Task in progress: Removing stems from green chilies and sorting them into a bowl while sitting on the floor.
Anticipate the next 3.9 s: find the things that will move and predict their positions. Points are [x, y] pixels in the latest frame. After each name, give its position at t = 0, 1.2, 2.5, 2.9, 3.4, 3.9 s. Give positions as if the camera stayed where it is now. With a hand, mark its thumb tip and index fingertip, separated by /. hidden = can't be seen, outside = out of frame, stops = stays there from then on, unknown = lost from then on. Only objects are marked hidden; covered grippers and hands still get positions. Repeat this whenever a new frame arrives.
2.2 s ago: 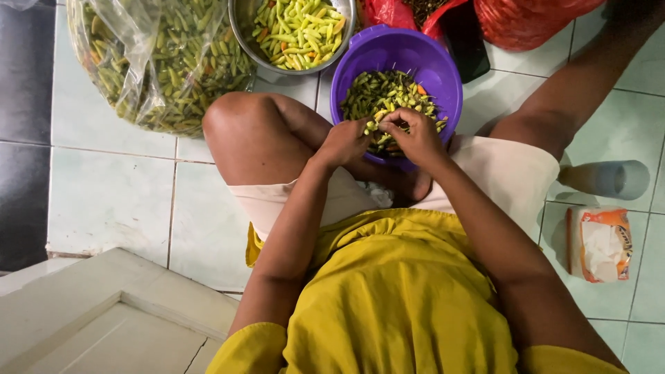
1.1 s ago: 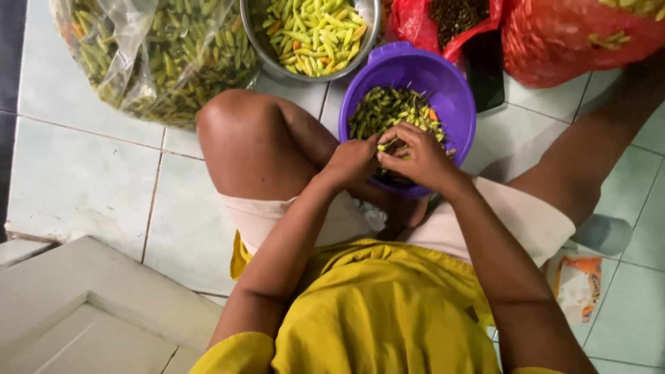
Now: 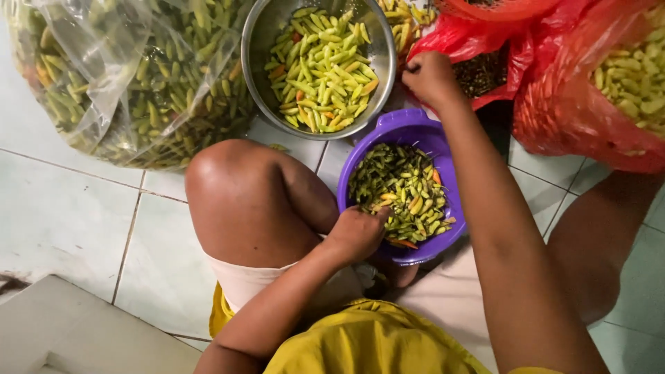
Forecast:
green chili: hidden [404, 187] [360, 185] [356, 180] [368, 186] [375, 187]
long light green chili: hidden hidden hidden [406, 45] [428, 60] [427, 89]
left hand: [381, 225]/[383, 209] [391, 221]/[401, 197] [362, 193]/[385, 182] [359, 189]/[381, 182] [370, 197]/[389, 192] [375, 198]/[391, 193]
right hand: [407, 76]/[409, 69] [419, 201]/[411, 193] [477, 96]/[477, 77] [409, 49]/[411, 30] [437, 58]/[430, 39] [436, 90]/[431, 69]

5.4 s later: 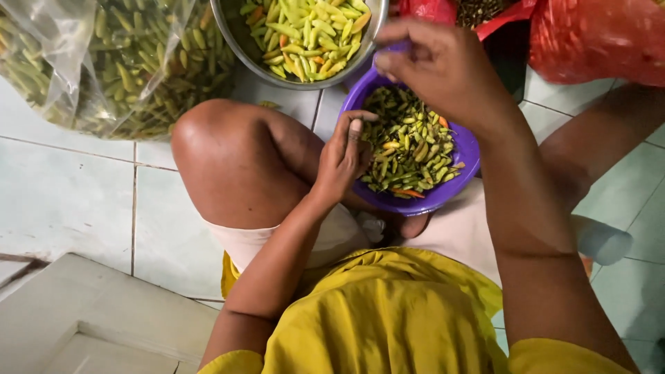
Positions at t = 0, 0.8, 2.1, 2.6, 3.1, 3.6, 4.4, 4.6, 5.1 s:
left hand: [357, 123]/[374, 120] [347, 125]/[372, 118] [375, 130]/[386, 131] [382, 132]/[389, 123] [387, 135]/[390, 138] [382, 135]/[387, 139] [395, 150]/[393, 147] [392, 153]/[390, 140] [391, 155]/[393, 129]
right hand: [383, 67]/[375, 37] [421, 134]/[412, 121] [398, 143]/[401, 140] [403, 133]/[404, 131] [406, 141]/[408, 140] [431, 165]/[424, 152] [417, 152]/[412, 138] [413, 156]/[406, 146] [415, 162]/[415, 154]

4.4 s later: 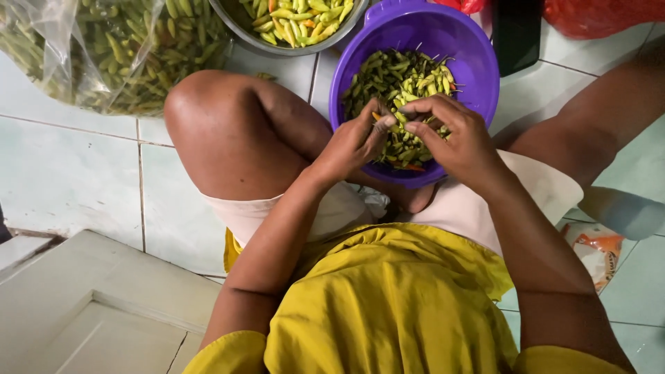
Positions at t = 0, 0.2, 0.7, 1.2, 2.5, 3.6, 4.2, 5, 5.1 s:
small pale green chili: hidden hidden hidden hidden [415, 86] [397, 101] [376, 88] hidden hidden
left hand: [388, 121]/[388, 120] [387, 126]/[386, 116] [387, 130]/[390, 105] [388, 130]/[399, 110] [292, 48]/[297, 22] [391, 115]/[392, 86] [370, 95]/[379, 102] [301, 53]/[275, 10] [331, 64]/[317, 18]
right hand: [409, 121]/[404, 107] [407, 126]/[398, 116] [410, 134]/[410, 126] [415, 140]/[419, 136] [425, 97]/[424, 85] [404, 105]/[410, 100] [430, 103]/[424, 88] [424, 123]/[418, 107] [427, 128]/[421, 105]

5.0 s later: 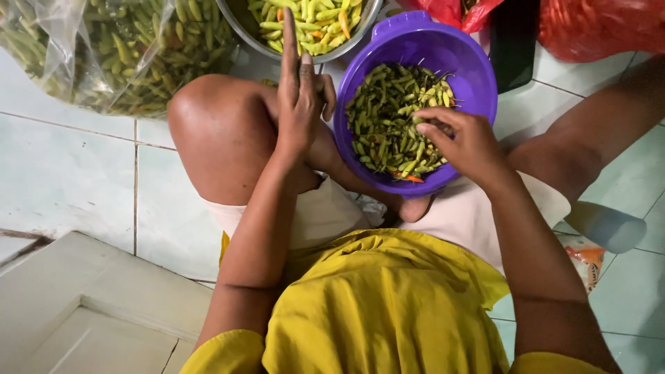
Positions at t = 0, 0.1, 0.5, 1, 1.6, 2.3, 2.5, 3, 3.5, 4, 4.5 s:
light green chili: [419, 121] [421, 118] [403, 111] [353, 67] hidden hidden hidden hidden hidden hidden hidden
slender green chili: hidden hidden hidden hidden [400, 103] [384, 94] [381, 97] [391, 110] hidden hidden hidden
pale yellow-green chili: hidden hidden hidden hidden hidden hidden hidden hidden [403, 109] [396, 97] [400, 103]
left hand: [309, 58]/[284, 15] [337, 69]/[325, 25] [393, 118]/[409, 98] [337, 68]/[357, 53] [363, 78]/[356, 30] [385, 94]/[408, 78] [377, 89]/[407, 82] [380, 95]/[409, 87] [373, 89]/[400, 93] [393, 101]/[405, 107] [398, 99]/[398, 125]
right hand: [422, 131]/[417, 115] [425, 135]/[420, 114] [413, 125]/[414, 117] [414, 113]/[390, 93] [414, 111]/[419, 105] [395, 100]/[402, 98] [393, 105]/[400, 105] [399, 116]/[388, 97] [424, 108]/[431, 99] [409, 101]/[415, 96] [411, 102]/[416, 97]

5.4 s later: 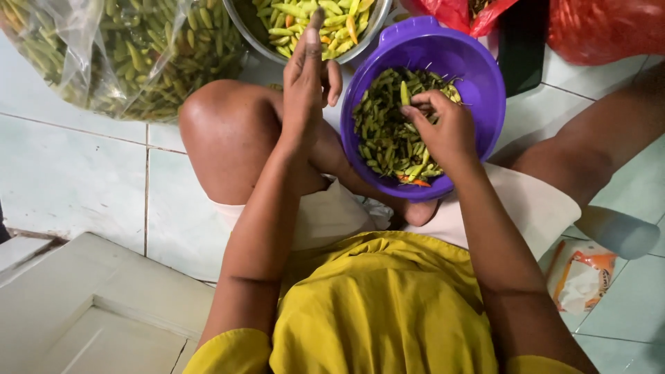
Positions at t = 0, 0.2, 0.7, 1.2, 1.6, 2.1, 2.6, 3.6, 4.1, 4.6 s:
long yellow-green chili: [404, 93] [401, 91] [392, 93] [378, 79] hidden hidden hidden hidden hidden hidden
pale green chili: hidden hidden hidden hidden hidden hidden hidden [432, 117] [411, 114] [404, 116]
left hand: [310, 40]/[324, 10] [328, 46]/[337, 16] [397, 95]/[415, 84] [372, 71]/[402, 83] [334, 55]/[338, 18] [397, 99]/[402, 59] [322, 69]/[299, 7] [381, 102]/[397, 84] [403, 124]/[409, 106] [398, 120]/[402, 110]
right hand: [404, 113]/[414, 105] [412, 115]/[414, 99] [414, 105]/[412, 114] [437, 102]/[426, 75] [406, 110]/[406, 100] [416, 122]/[412, 103] [397, 55]/[402, 21] [424, 123]/[430, 109] [418, 122]/[413, 101] [415, 122]/[419, 121]

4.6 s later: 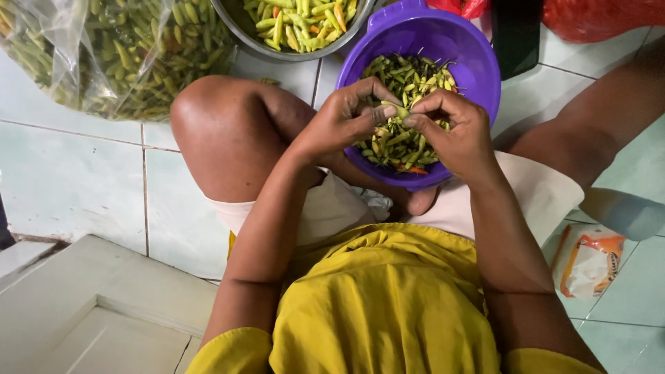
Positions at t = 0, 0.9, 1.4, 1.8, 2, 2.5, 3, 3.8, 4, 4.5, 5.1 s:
pale green chili: [396, 109] [393, 118] [400, 149] [402, 169] [403, 162] hidden hidden hidden hidden hidden hidden
plump light green chili: hidden [422, 109] [396, 130] [403, 150] [402, 140] [396, 128] [387, 85] hidden hidden hidden hidden
pale yellow chili: hidden hidden hidden hidden hidden hidden hidden [432, 127] [421, 115] [392, 125] [381, 114]
left hand: [389, 114]/[393, 103] [391, 118]/[392, 108] [396, 140]/[399, 135] [402, 162]/[393, 168] [402, 154]/[393, 156] [395, 139]/[398, 123] [388, 127]/[400, 121] [382, 133]/[394, 101] [386, 135]/[388, 105] [395, 138]/[385, 133] [384, 126]/[379, 118]
right hand: [407, 115]/[412, 113] [442, 118]/[442, 111] [410, 132]/[419, 132] [426, 148]/[415, 144] [445, 107]/[433, 91] [402, 147]/[395, 120] [404, 90]/[394, 72] [437, 136]/[432, 123] [432, 125]/[423, 109] [408, 129]/[414, 123] [424, 102]/[413, 85]

